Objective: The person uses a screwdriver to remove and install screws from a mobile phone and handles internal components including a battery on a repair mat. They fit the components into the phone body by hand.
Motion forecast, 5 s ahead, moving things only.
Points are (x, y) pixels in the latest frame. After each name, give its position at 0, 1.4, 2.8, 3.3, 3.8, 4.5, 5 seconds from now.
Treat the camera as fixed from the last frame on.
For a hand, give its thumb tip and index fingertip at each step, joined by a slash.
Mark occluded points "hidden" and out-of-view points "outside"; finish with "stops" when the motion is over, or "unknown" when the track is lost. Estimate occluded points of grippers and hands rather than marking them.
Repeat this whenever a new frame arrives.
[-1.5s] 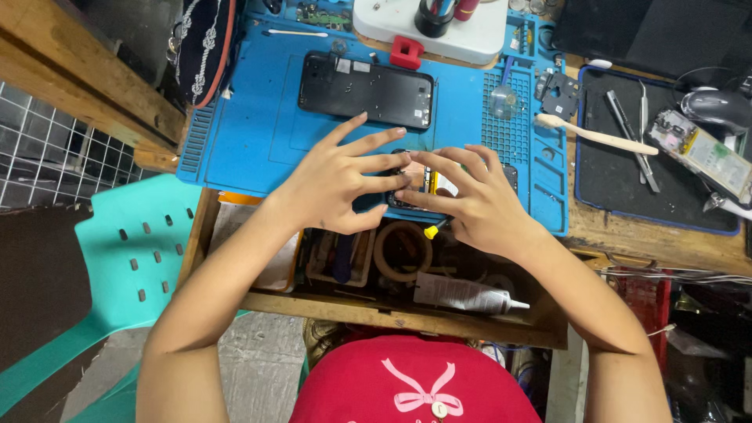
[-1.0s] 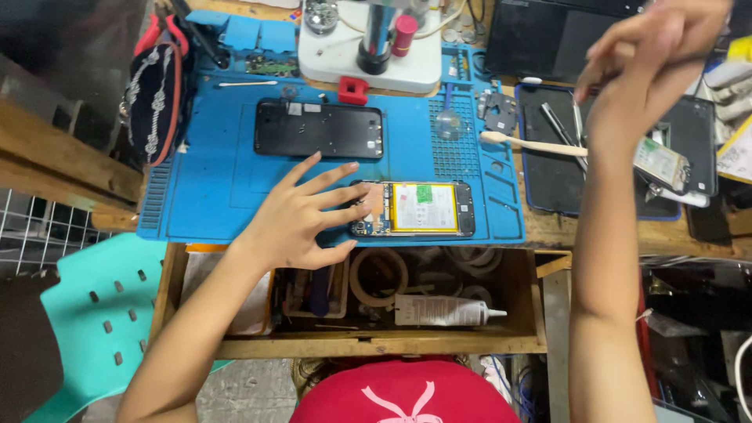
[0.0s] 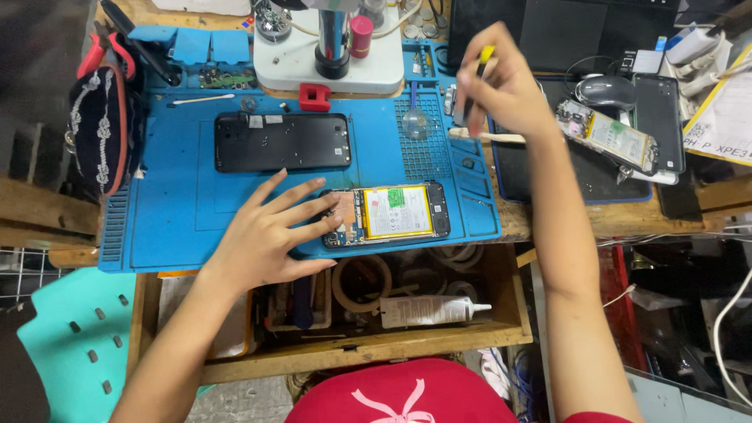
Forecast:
black screwdriver with yellow cap: (476, 85) (343, 150) (355, 170) (355, 173) (355, 175) (357, 179) (360, 185)
left hand: (329, 264)/(340, 221) (329, 270)/(333, 225) (303, 202)/(297, 191) (302, 202)/(299, 191) (307, 205)/(301, 194) (304, 206)/(298, 199) (308, 213)/(302, 208)
right hand: (461, 82)/(466, 73) (360, 139)/(337, 116) (382, 156)/(357, 123) (380, 161)/(356, 126) (381, 161)/(356, 129) (378, 167)/(353, 131) (366, 191)/(347, 166)

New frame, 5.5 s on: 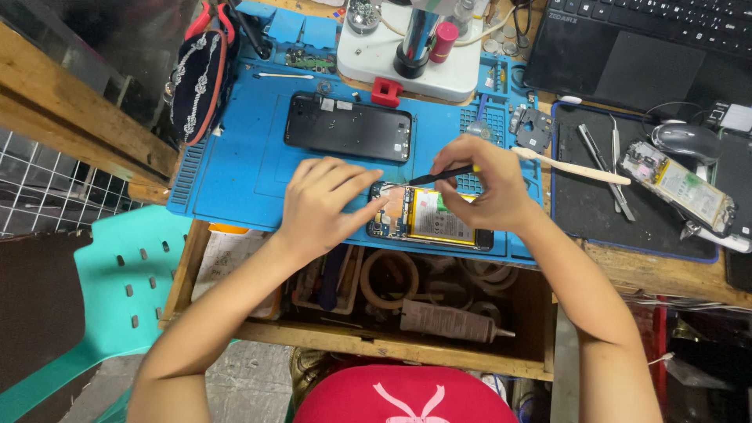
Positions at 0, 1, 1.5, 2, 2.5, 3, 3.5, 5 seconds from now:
black screwdriver with yellow cap: (432, 177) (475, 135) (463, 154) (470, 149) stops
black motherboard cover plate: (531, 127) (531, 127) (531, 127) (539, 122) (571, 99) (415, 219) (380, 216) (394, 210)
left hand: (384, 200)/(376, 177) (388, 223)/(388, 203) (387, 222)/(388, 205) (389, 218)/(389, 204) (388, 220)/(389, 203) (395, 238)/(400, 174) (397, 249)/(410, 163) (379, 236)/(387, 178)
right hand: (440, 183)/(442, 161) (485, 140)/(490, 120) (472, 167)/(472, 134) (541, 140)/(556, 98) (568, 95)/(589, 61) (440, 206)/(404, 208) (407, 232)/(383, 235) (410, 244)/(397, 193)

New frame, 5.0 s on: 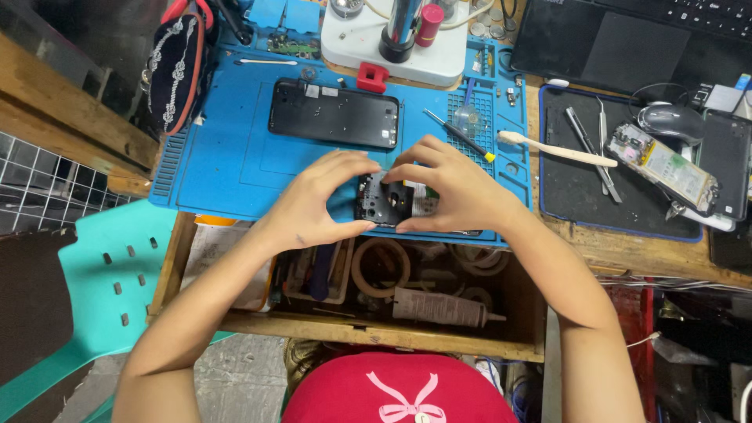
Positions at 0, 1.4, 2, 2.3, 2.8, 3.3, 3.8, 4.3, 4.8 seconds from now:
left hand: (370, 227)/(376, 168) (366, 228)/(371, 202) (366, 228)/(373, 179) (368, 226)/(373, 178) (369, 233)/(369, 169) (369, 232)/(367, 172) stops
right hand: (401, 235)/(387, 183) (396, 229)/(384, 188) (394, 229)/(386, 189) (393, 229)/(387, 193) (393, 234)/(392, 173) (389, 232)/(393, 176) stops

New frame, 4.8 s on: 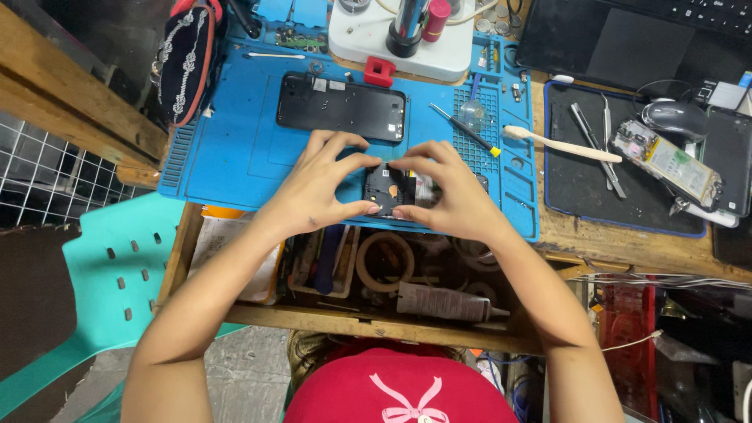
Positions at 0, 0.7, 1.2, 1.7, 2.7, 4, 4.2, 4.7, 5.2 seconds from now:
open phone body with battery: (425, 194) (423, 194) (431, 190) (438, 201) (448, 201) (445, 194) (444, 192) (443, 186) (440, 184)
left hand: (373, 213)/(375, 164) (372, 215)/(373, 166) (377, 208)/(375, 157) (382, 181)/(384, 171) (390, 194)/(393, 178) (387, 194)/(392, 175) (388, 188)/(392, 170) (385, 197)/(390, 171) (381, 207)/(387, 136)
right hand: (395, 216)/(392, 166) (387, 219)/(390, 166) (389, 218)/(399, 158) (389, 221)/(402, 165) (400, 192)/(407, 184) (413, 193)/(406, 170) (411, 203)/(406, 170) (399, 206)/(402, 157) (400, 220)/(393, 136)

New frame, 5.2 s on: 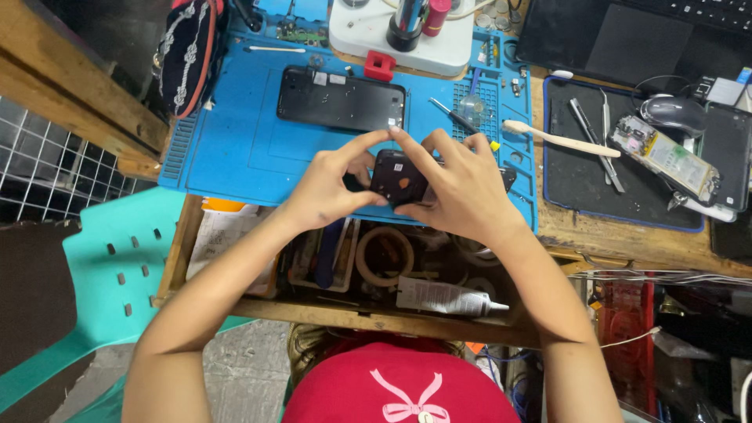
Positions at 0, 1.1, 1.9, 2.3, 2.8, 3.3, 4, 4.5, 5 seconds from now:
black screwdriver with yellow cap: (464, 123) (464, 123) (464, 123) (464, 123) (464, 123) (464, 123) (443, 155) (440, 154) (427, 152)
open phone body with battery: (442, 180) (428, 186) stops
left hand: (382, 203)/(388, 131) (380, 220)/(385, 155) (404, 219)/(411, 207) (395, 214)/(406, 209) (403, 220)/(404, 213) (380, 230)/(384, 132) (375, 179)/(370, 140) (366, 168)/(368, 150) (363, 164)/(364, 149)
right hand: (401, 215)/(395, 131) (435, 196)/(431, 199) (416, 215)/(416, 218) (413, 215)/(413, 219) (410, 226)/(411, 230) (483, 144)/(491, 129) (459, 168)/(458, 157) (459, 162)/(459, 153) (444, 159)/(444, 149)

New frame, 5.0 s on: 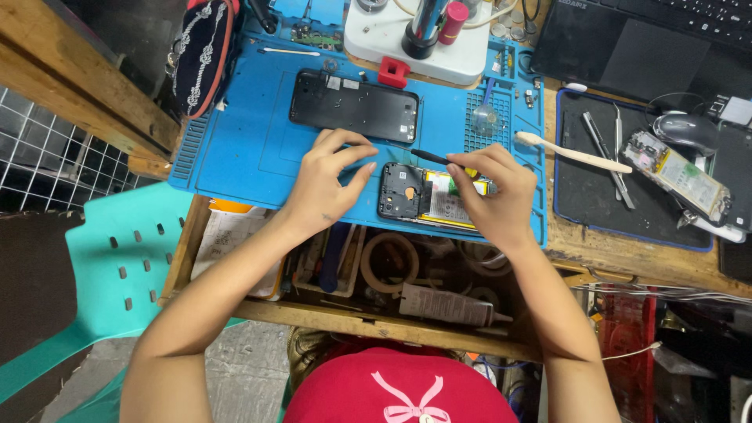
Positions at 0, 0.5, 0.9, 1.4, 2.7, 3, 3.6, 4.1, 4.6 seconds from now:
black screwdriver with yellow cap: (438, 160) (432, 156) (434, 164) (428, 170) (429, 161) (408, 136) stops
left hand: (372, 168)/(373, 153) (373, 167)/(374, 153) (377, 170)/(373, 148) (373, 164)/(372, 156) (381, 174)/(383, 163) (384, 174)/(382, 163) (390, 169)/(391, 161) (389, 169)/(390, 162) (366, 177)/(387, 162)
right hand: (453, 166)/(453, 156) (450, 165)/(449, 154) (454, 171)/(453, 161) (450, 178)/(450, 167) (435, 157)/(439, 151) (403, 133)/(415, 99) (407, 134)/(407, 97) (403, 135)/(402, 103) (405, 135)/(398, 104)

